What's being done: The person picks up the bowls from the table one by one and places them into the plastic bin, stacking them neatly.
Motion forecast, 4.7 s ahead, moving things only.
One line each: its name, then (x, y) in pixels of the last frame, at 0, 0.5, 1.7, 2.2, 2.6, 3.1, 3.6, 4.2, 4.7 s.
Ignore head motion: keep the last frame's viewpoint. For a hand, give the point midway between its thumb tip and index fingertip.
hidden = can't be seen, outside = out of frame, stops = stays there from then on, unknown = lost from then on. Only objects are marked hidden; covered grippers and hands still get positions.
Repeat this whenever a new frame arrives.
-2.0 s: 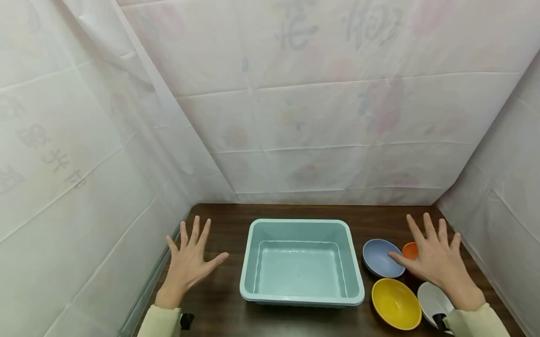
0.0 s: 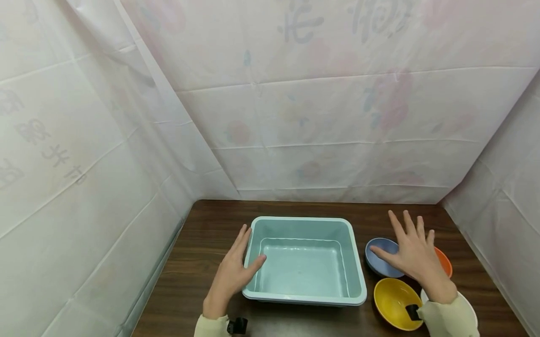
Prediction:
left hand: (250, 242) (257, 249) (261, 252) stops
right hand: (375, 230) (372, 230) (361, 234) (357, 238) (356, 242) (361, 246) (362, 251) stops

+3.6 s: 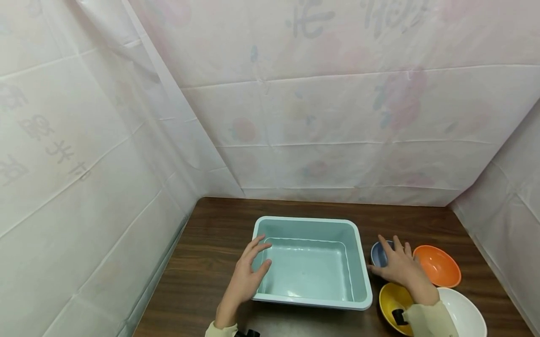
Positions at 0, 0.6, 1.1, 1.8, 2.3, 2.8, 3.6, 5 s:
blue bowl: (391, 259) (391, 259) (390, 258) (387, 256) (388, 247) (390, 239) (375, 223) (312, 240)
right hand: (368, 253) (369, 254) (367, 256) (364, 253) (365, 244) (366, 235) (350, 219) (289, 246)

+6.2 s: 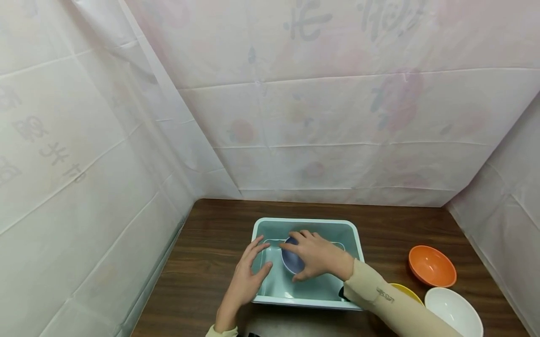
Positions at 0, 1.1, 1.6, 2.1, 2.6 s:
right hand: (279, 265) (278, 274) stops

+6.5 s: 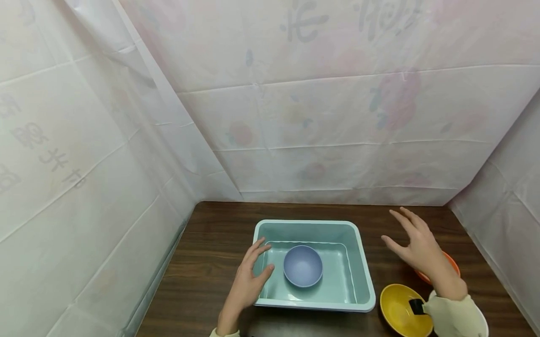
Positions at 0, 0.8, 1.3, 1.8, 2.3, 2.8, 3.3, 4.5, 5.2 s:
orange bowl: (436, 267) (436, 267) (436, 267) (436, 267) (436, 267) (436, 267) (434, 264) (429, 257) (422, 248)
right hand: (381, 226) (398, 230) (404, 232) (407, 241) (410, 247) (410, 251) (410, 253) (407, 247) (399, 240)

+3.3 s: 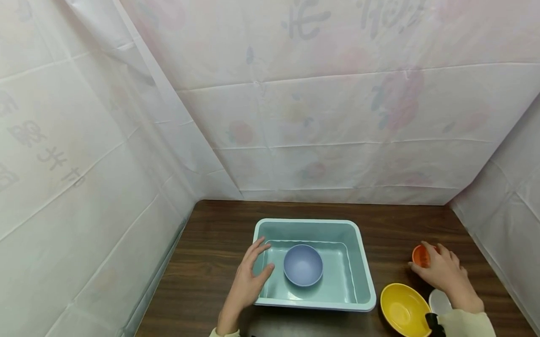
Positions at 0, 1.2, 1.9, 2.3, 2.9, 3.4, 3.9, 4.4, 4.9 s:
orange bowl: (435, 264) (430, 257) (423, 249) (419, 243) (410, 237) (398, 235) (395, 230) (390, 225) (380, 222)
right hand: (411, 253) (408, 247) (400, 240) (395, 236) (385, 232) (374, 231) (371, 227) (366, 222) (357, 219)

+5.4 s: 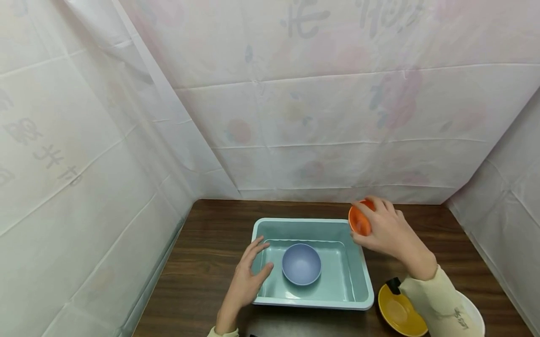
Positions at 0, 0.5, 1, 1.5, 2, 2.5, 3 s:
orange bowl: (369, 219) (364, 218) (357, 218) (351, 217) (341, 220) (336, 222) (330, 225)
right hand: (347, 218) (342, 216) (335, 216) (329, 217) (319, 220) (313, 223) (306, 228)

